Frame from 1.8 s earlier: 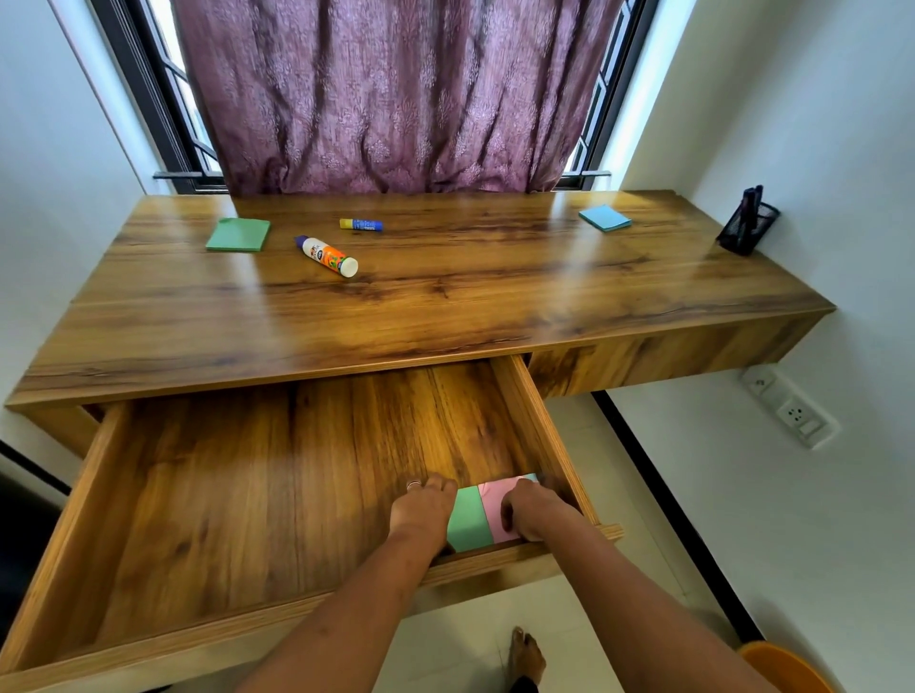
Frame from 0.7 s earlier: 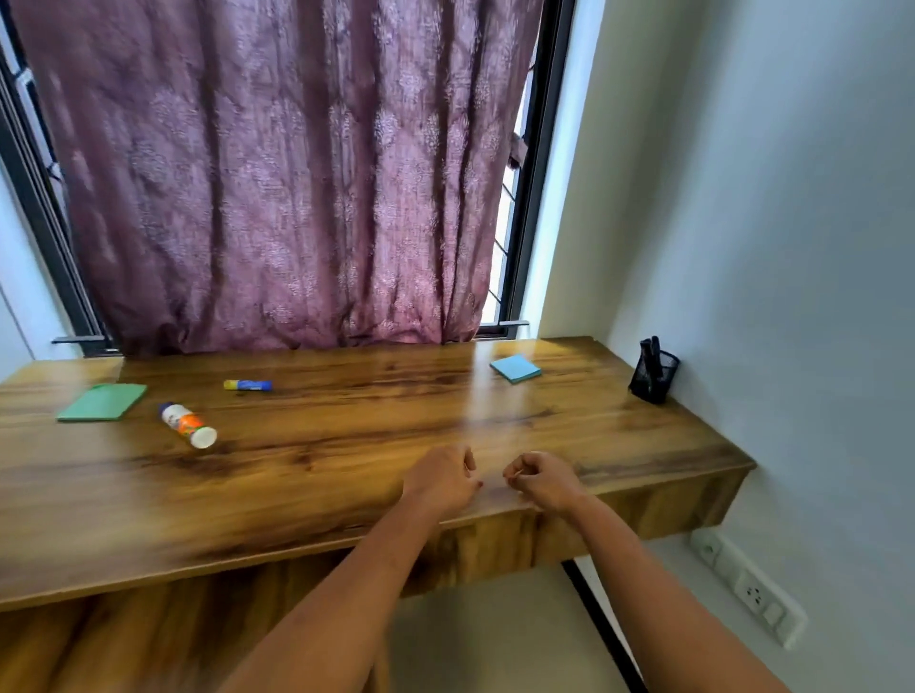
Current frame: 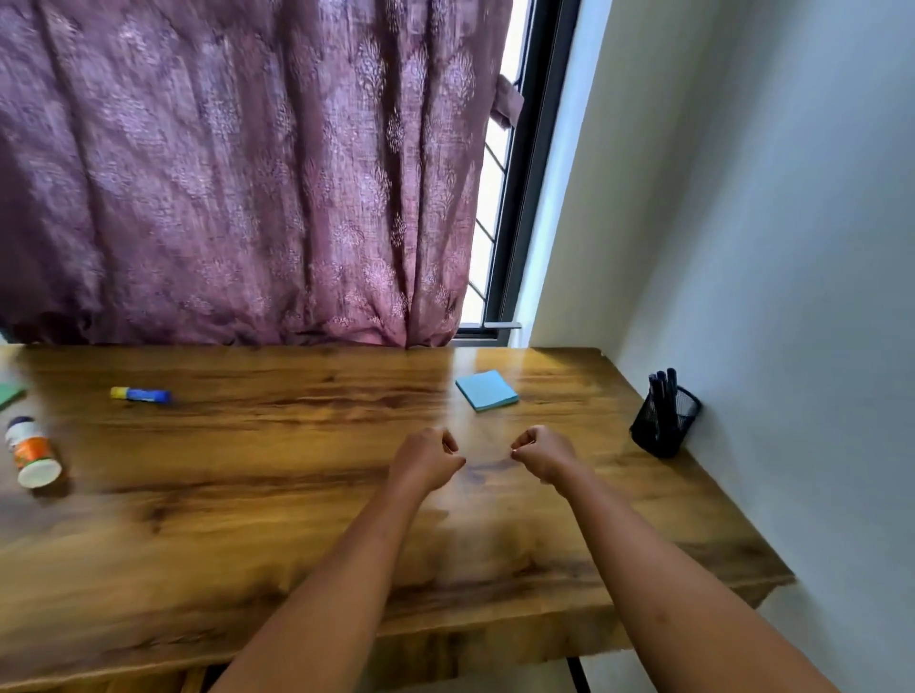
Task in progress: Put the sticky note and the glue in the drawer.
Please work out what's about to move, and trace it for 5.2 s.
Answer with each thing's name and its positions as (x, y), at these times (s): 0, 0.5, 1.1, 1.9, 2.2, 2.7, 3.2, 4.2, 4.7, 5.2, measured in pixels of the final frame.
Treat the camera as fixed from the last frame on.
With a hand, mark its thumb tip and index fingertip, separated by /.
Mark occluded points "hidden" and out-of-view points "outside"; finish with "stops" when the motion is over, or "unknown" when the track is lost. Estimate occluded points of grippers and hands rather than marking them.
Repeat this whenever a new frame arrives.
blue sticky note pad: (486, 390) (486, 390) (472, 391) (121, 387) outside outside outside (104, 520) outside outside
green sticky note pad: (7, 394) (7, 394) (7, 394) (7, 394) (7, 394) outside outside (261, 483) outside outside
left hand: (467, 456)/(459, 448) (456, 388)/(451, 385) (458, 389)/(443, 390) (105, 392)/(85, 398) outside outside outside (86, 527)/(77, 520) outside outside
right hand: (512, 452)/(510, 450) (489, 387)/(515, 383) (479, 383)/(487, 385) (245, 364)/(245, 366) (69, 379)/(68, 381) outside/(14, 377) outside (287, 442)/(276, 471) (127, 647)/(115, 684) outside

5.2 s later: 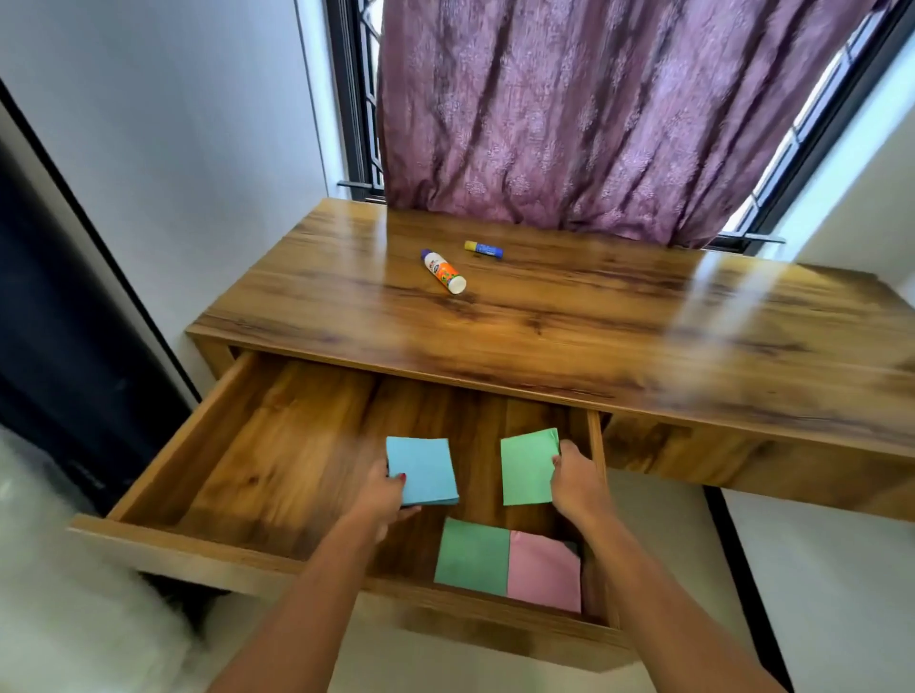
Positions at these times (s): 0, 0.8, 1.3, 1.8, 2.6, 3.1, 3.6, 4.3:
blue sticky note pad: (422, 470) (467, 484) (481, 493) (486, 500) (481, 493) (488, 487) stops
green sticky note pad: (530, 467) (523, 497) (537, 497) stops
left hand: (403, 476)/(400, 460) (454, 490)/(433, 465) (471, 498)/(457, 453) (474, 509)/(463, 460) (461, 479)/(456, 471) (434, 358)/(433, 361) (448, 268)/(433, 275) (431, 253)/(422, 269)
right hand: (545, 456)/(549, 455) (547, 504)/(548, 463) (509, 502)/(516, 461) (518, 511)/(521, 465) (494, 495)/(498, 470) (445, 391)/(450, 382) (474, 288)/(476, 283) (485, 264)/(481, 241)

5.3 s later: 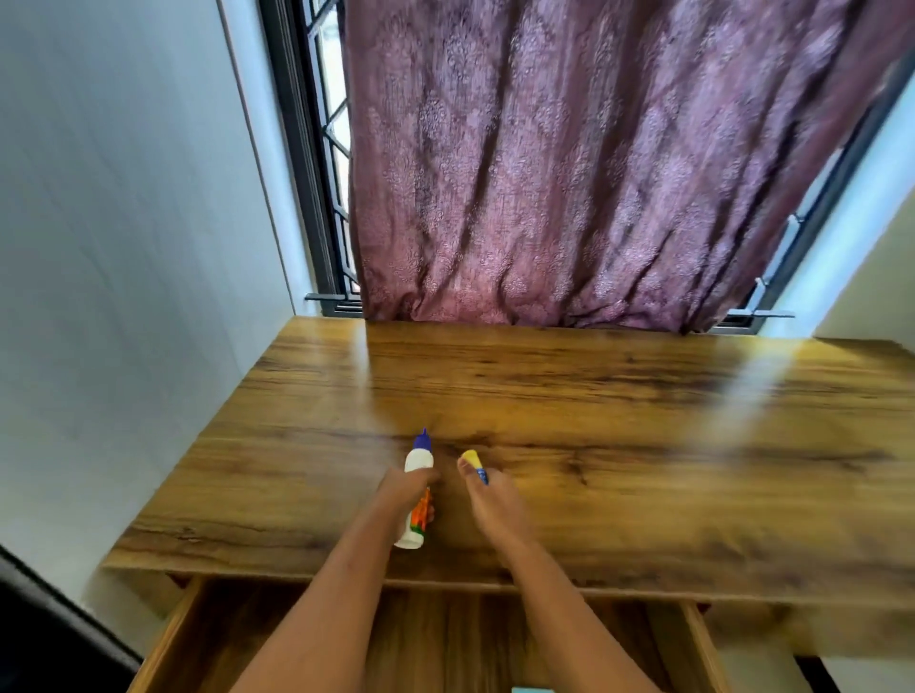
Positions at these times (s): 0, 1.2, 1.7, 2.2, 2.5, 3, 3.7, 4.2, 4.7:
white and orange glue bottle: (417, 494) outside outside outside outside outside stops
blue and yellow glue stick: (476, 469) outside outside outside outside outside outside hidden hidden
left hand: (441, 478)/(429, 488) outside outside outside outside outside unknown
right hand: (461, 457)/(464, 492) outside outside outside outside outside unknown

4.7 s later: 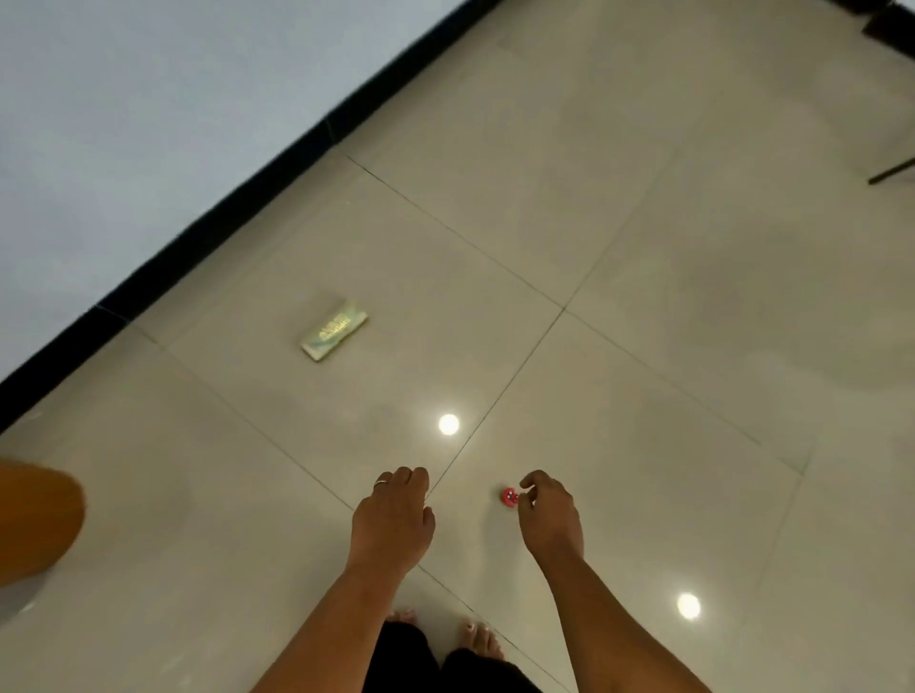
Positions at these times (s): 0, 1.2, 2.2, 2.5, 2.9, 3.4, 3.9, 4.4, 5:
red keychain: (509, 497) (278, 414) (255, 376) (244, 383) (80, 315) hidden hidden hidden hidden
pale green plastic case: (333, 330) (333, 330) (324, 335) (317, 329) (166, 238) hidden hidden hidden hidden
left hand: (430, 496)/(428, 478) (269, 385)/(285, 390) (250, 374)/(252, 363) (241, 379)/(237, 368) (55, 316)/(66, 293) unknown
right hand: (529, 494)/(521, 486) (263, 420)/(260, 381) (346, 326)/(324, 310) (332, 339)/(333, 313) (142, 247)/(173, 241) unknown

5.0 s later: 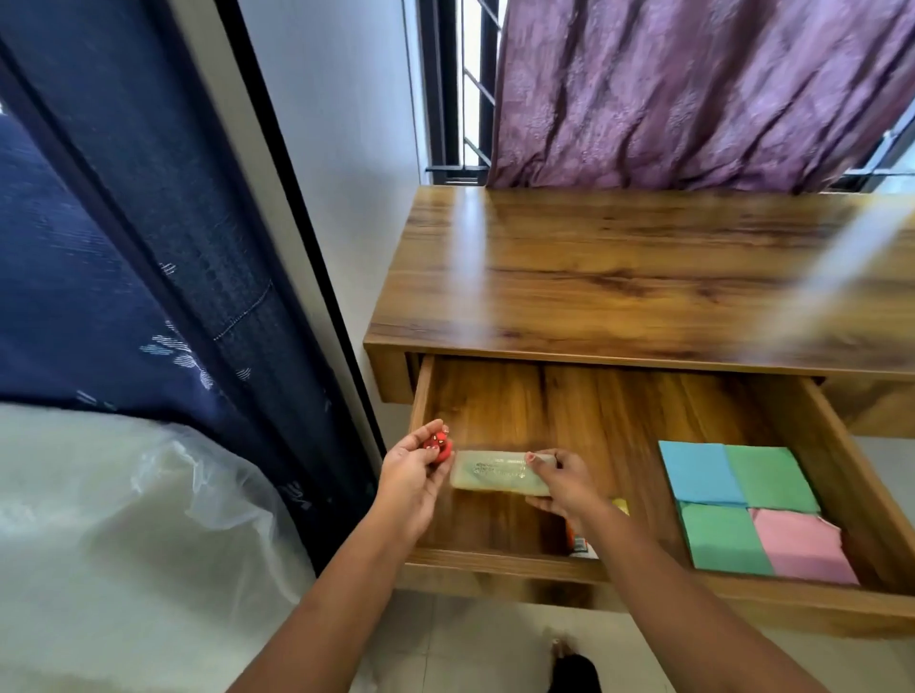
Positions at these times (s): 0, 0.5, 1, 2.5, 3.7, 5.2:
red keychain: (439, 447) (454, 440) (500, 430) (640, 457) (659, 449) (659, 449)
left hand: (437, 453)/(445, 429) (453, 448)/(460, 426) (498, 438)/(505, 415) (639, 457)/(627, 454) (597, 499)/(594, 488) (610, 598)/(598, 522)
right hand: (527, 458)/(531, 457) (510, 465)/(516, 462) (530, 426)/(524, 436) (647, 444)/(615, 430) (639, 492)/(633, 466) (798, 639)/(765, 544)

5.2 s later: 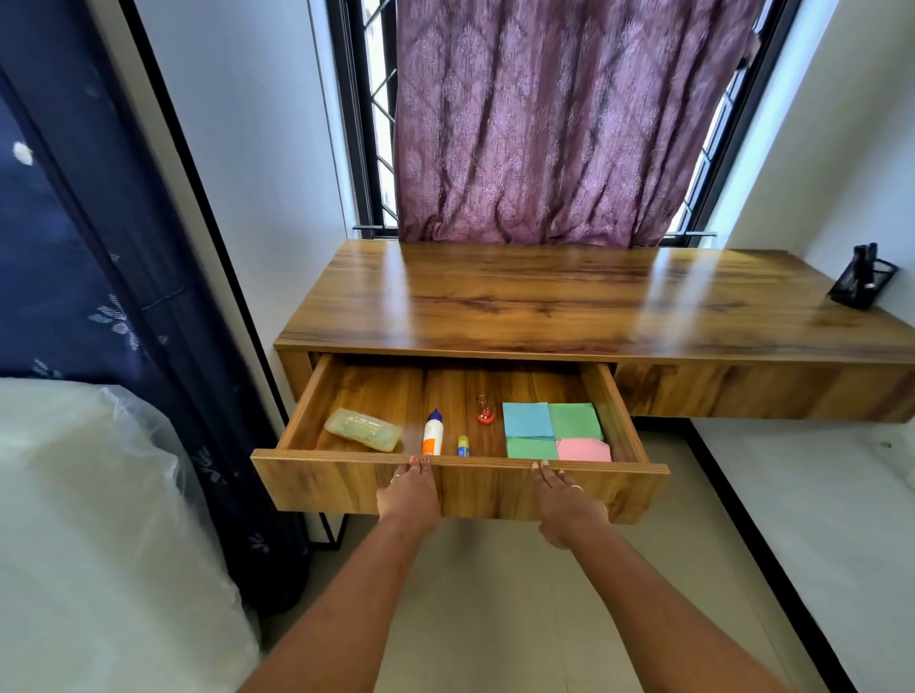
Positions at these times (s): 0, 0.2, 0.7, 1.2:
wooden drawer: (460, 429) (460, 412) (459, 368) (458, 376)
left hand: (422, 498)/(422, 450) (426, 475)/(424, 428) (431, 386)/(435, 353) (431, 352)/(443, 325)
right hand: (551, 519)/(536, 459) (549, 490)/(533, 436) (531, 386)/(525, 376) (530, 350)/(523, 325)

